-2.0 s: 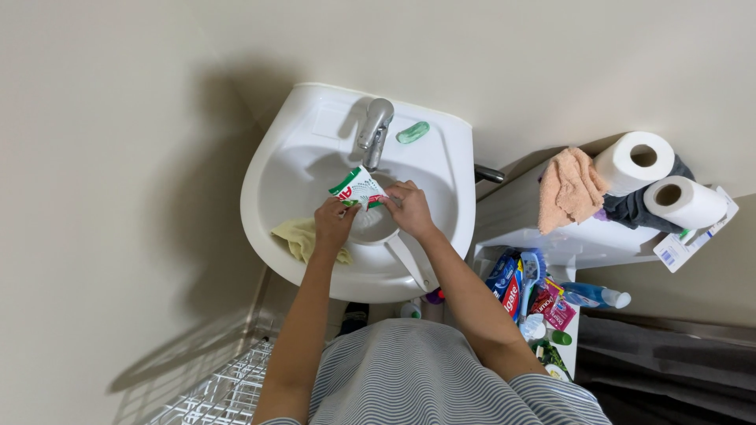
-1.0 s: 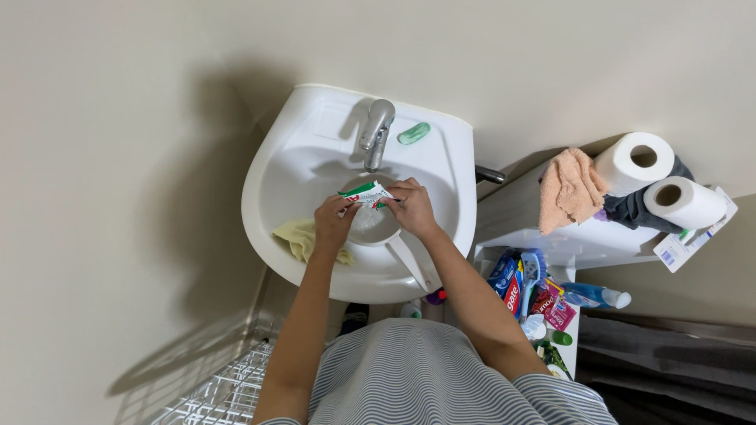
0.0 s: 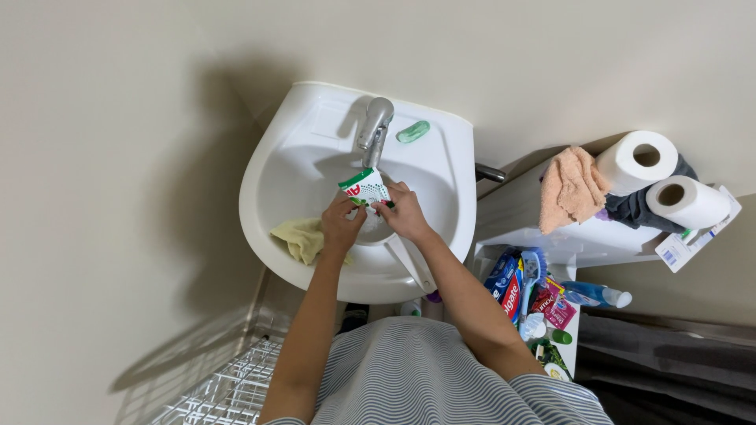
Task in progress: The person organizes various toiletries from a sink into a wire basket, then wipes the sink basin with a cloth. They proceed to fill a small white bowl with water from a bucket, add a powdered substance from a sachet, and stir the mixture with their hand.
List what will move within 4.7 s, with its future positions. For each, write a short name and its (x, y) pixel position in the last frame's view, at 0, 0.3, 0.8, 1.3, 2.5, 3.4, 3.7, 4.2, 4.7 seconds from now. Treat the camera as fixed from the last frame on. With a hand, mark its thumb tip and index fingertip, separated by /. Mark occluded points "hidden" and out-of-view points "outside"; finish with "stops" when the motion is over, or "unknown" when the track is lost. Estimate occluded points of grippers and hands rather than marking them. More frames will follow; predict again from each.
green and white detergent sachet: (365, 189) (366, 191) (367, 194) (363, 192) (370, 194) (367, 192) (366, 187) (378, 192) (385, 211)
left hand: (363, 207)/(361, 200) (362, 205)/(359, 199) (364, 208)/(361, 201) (367, 212)/(362, 205) (369, 208)/(364, 202) (360, 205)/(355, 200) (364, 202)/(361, 195) (373, 200)/(370, 192) (383, 230)/(380, 222)
right hand: (375, 207)/(373, 197) (380, 208)/(375, 202) (377, 210)/(371, 202) (377, 213)/(374, 208) (381, 210)/(378, 205) (382, 203)/(383, 199) (376, 206)/(376, 201) (395, 206)/(393, 200) (404, 220)/(401, 215)

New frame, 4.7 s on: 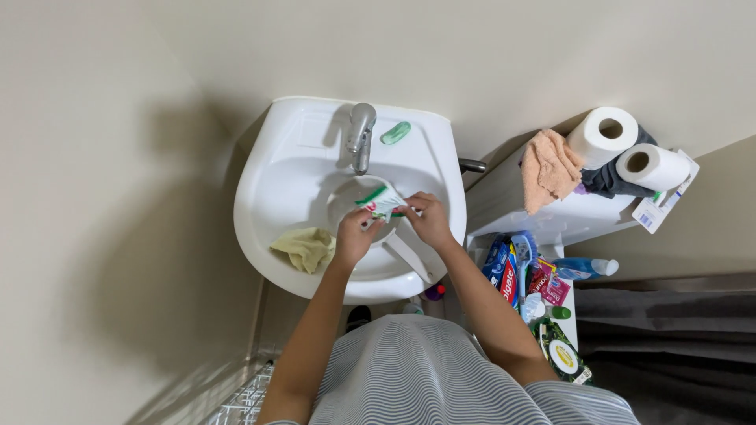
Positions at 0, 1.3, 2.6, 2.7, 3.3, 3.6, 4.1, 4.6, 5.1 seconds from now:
green and white detergent sachet: (382, 202) (471, 154) stops
white plastic bowl with handle (dipper): (360, 209) (384, 221) (575, 279) (595, 287) (641, 308) (641, 310) (639, 308) (644, 306) (645, 302)
left hand: (382, 223)/(379, 215) (408, 249)/(402, 248) (500, 311)/(494, 296) (513, 312)/(509, 298) (544, 322)/(538, 308) (545, 324)/(539, 312) (544, 325)/(537, 308) (547, 322)/(540, 312) (548, 316)/(542, 301)
right hand: (401, 210)/(397, 206) (479, 233)/(472, 227) (500, 274)/(492, 254) (518, 275)/(512, 259) (547, 281)/(545, 276) (570, 294)/(573, 267) (567, 291)/(565, 275) (567, 297)/(567, 256) (563, 290)/(566, 271)

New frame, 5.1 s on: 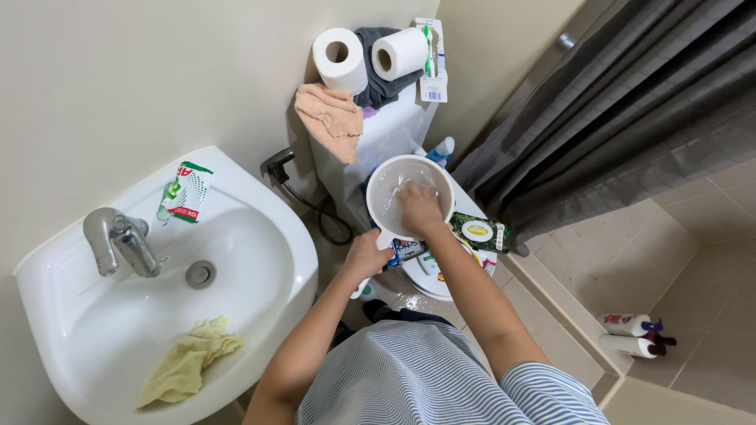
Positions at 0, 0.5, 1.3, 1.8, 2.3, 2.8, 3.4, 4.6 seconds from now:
white plastic bowl with handle (dipper): (410, 198) (412, 203) (405, 202) (396, 218) (387, 235) (381, 277) (371, 304) (210, 246)
left hand: (391, 252)/(385, 240) (391, 254)/(386, 247) (385, 260)/(380, 252) (392, 278)/(388, 271) (401, 295)/(391, 289) (405, 337)/(396, 329) (393, 361)/(386, 354) (253, 287)/(251, 282)
right hand: (408, 214)/(401, 197) (412, 223)/(411, 216) (398, 225)/(378, 205) (400, 249)/(398, 248) (395, 259)/(372, 245) (387, 272)/(366, 266) (379, 302)/(356, 293) (267, 255)/(251, 260)

